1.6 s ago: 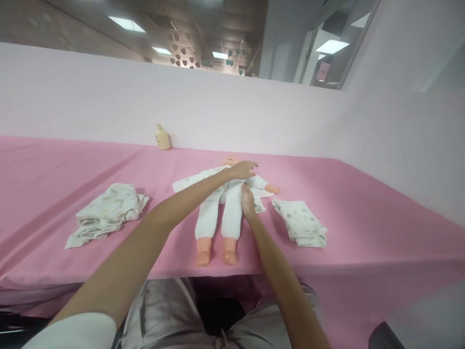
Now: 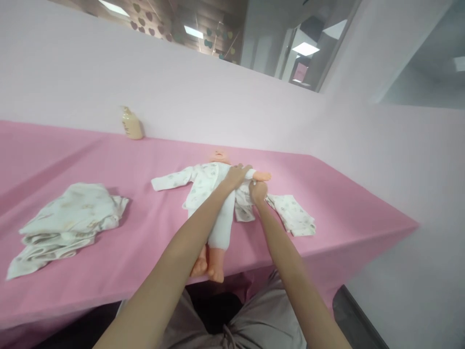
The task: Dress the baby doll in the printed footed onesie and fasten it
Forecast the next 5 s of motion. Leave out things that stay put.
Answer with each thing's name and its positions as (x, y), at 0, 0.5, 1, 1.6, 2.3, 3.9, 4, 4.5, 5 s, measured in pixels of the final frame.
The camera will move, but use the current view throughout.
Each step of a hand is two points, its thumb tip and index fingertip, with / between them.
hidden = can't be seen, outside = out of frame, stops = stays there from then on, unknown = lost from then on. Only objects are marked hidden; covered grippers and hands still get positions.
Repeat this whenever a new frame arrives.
baby doll with white cloth body: (218, 193) (212, 193) (210, 195) (210, 197) (208, 196) stops
white printed long-sleeved baby top: (210, 178) (232, 190) (237, 191) (231, 188) (233, 187) (228, 177) (229, 181) (226, 181) (212, 181)
left hand: (245, 176)/(250, 169) (244, 177)/(248, 173) (242, 180)/(246, 176) (250, 188)/(254, 185) (254, 182)/(252, 173) (240, 153)/(239, 163) (244, 166)/(239, 163) (217, 166)/(216, 164) (193, 179)/(192, 179)
right hand: (254, 183)/(253, 183) (274, 182)/(277, 184) (270, 180)/(272, 178) (259, 180)/(256, 177) (272, 175)/(270, 176) (223, 195)/(210, 188) (221, 196)/(210, 189) (217, 197)/(209, 191) (228, 183)/(230, 178)

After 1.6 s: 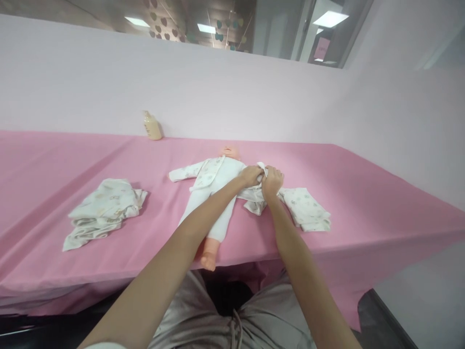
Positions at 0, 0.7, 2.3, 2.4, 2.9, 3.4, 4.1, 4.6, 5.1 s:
white printed long-sleeved baby top: (240, 180) (242, 180) (235, 169) (235, 173) (232, 173) (219, 174) (213, 175) (218, 172) (233, 179)
left hand: (258, 180)/(262, 177) (262, 174)/(261, 165) (246, 144)/(246, 155) (250, 158)/(247, 155) (224, 159)/(224, 157) (201, 172)/(201, 172) (220, 192)/(214, 173) (217, 188)/(213, 171) (169, 177)/(164, 169)
right hand: (267, 172)/(265, 169) (281, 165)/(280, 168) (228, 188)/(216, 180) (227, 189)/(216, 182) (222, 189)/(215, 184) (234, 175)/(237, 171) (215, 168)/(216, 169) (224, 191)/(227, 179) (277, 199)/(280, 194)

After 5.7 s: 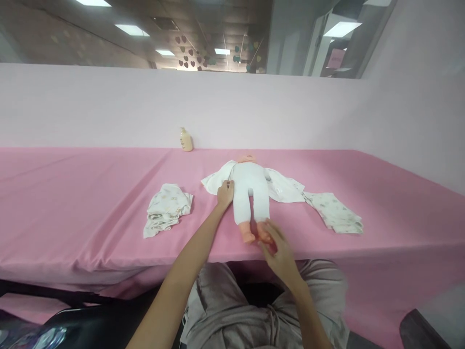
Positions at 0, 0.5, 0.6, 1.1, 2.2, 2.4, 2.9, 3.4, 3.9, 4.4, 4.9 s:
baby doll with white cloth body: (250, 186) (252, 186) (252, 186) (252, 185) (252, 176) stops
white baby pants with green print: (335, 212) (335, 212) (335, 212) (335, 212) (330, 206) (332, 209) (304, 290) (286, 277) (261, 230) (258, 229) (261, 225)
left hand: (232, 181)/(233, 184) (235, 188)/(235, 196) (237, 193)/(237, 197) (236, 198)/(238, 199) (287, 207)/(283, 210) (319, 263)/(317, 263) (335, 334)/(332, 284) (258, 231)/(250, 234) (249, 185)/(246, 191) (251, 181)/(251, 180) (254, 191)/(256, 192)
right hand: (265, 238)/(265, 223) (323, 227)/(323, 221) (328, 227)/(329, 221) (257, 242)/(258, 224) (338, 214)/(333, 218) (358, 220)/(346, 220) (331, 327)/(336, 334) unknown

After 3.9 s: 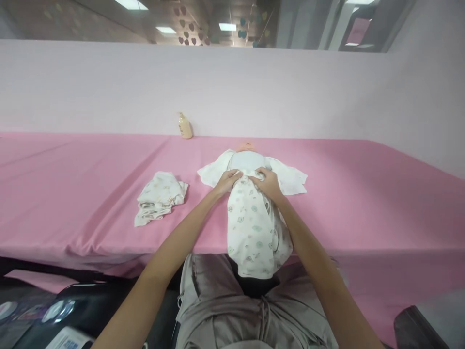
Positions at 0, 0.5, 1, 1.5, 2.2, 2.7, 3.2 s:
white baby pants with green print: (256, 225) (253, 225) (256, 221) (260, 212) (260, 207) (260, 208) (261, 204)
left hand: (245, 177)/(242, 183) (246, 173)/(247, 172) (250, 183)/(252, 185) (249, 183)/(252, 181) (248, 180)/(252, 176) (253, 187)/(257, 178) (247, 178)/(250, 173)
right hand: (248, 179)/(252, 177) (256, 178)/(256, 179) (253, 179)/(256, 181) (255, 176)/(254, 172) (256, 175)/(252, 174) (260, 168)/(258, 179) (265, 169)/(269, 180)

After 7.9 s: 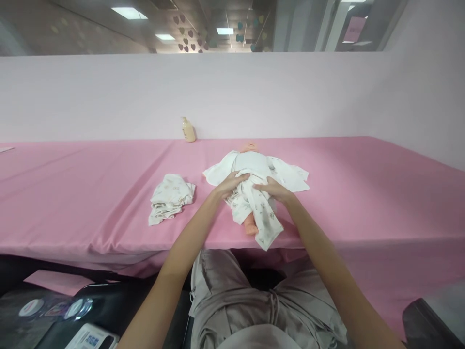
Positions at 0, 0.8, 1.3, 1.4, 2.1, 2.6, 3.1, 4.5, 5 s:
left hand: (251, 176)/(251, 176) (249, 178)/(254, 177) (251, 178)/(254, 177) (252, 178)/(255, 176) (252, 176)/(254, 174) (253, 194)/(257, 184) (253, 182)/(255, 178) (255, 199)/(260, 182) (253, 189)/(255, 186)

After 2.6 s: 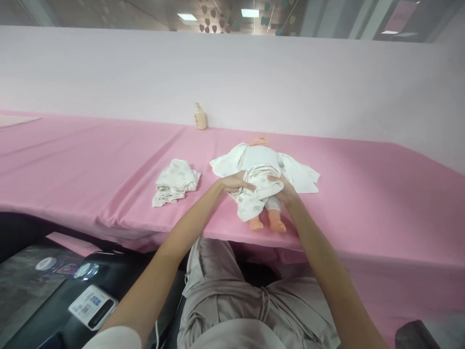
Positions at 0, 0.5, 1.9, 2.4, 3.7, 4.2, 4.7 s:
left hand: (258, 190)/(263, 181) (260, 178)/(263, 174) (259, 196)/(267, 179) (259, 185)/(261, 183) (257, 174)/(256, 176) (264, 187)/(266, 186) (265, 180)/(269, 177)
right hand: (265, 177)/(260, 172) (260, 174)/(257, 172) (269, 181)/(260, 170) (267, 185)/(261, 165) (276, 179)/(273, 168) (277, 170)/(280, 168) (269, 175)/(270, 170)

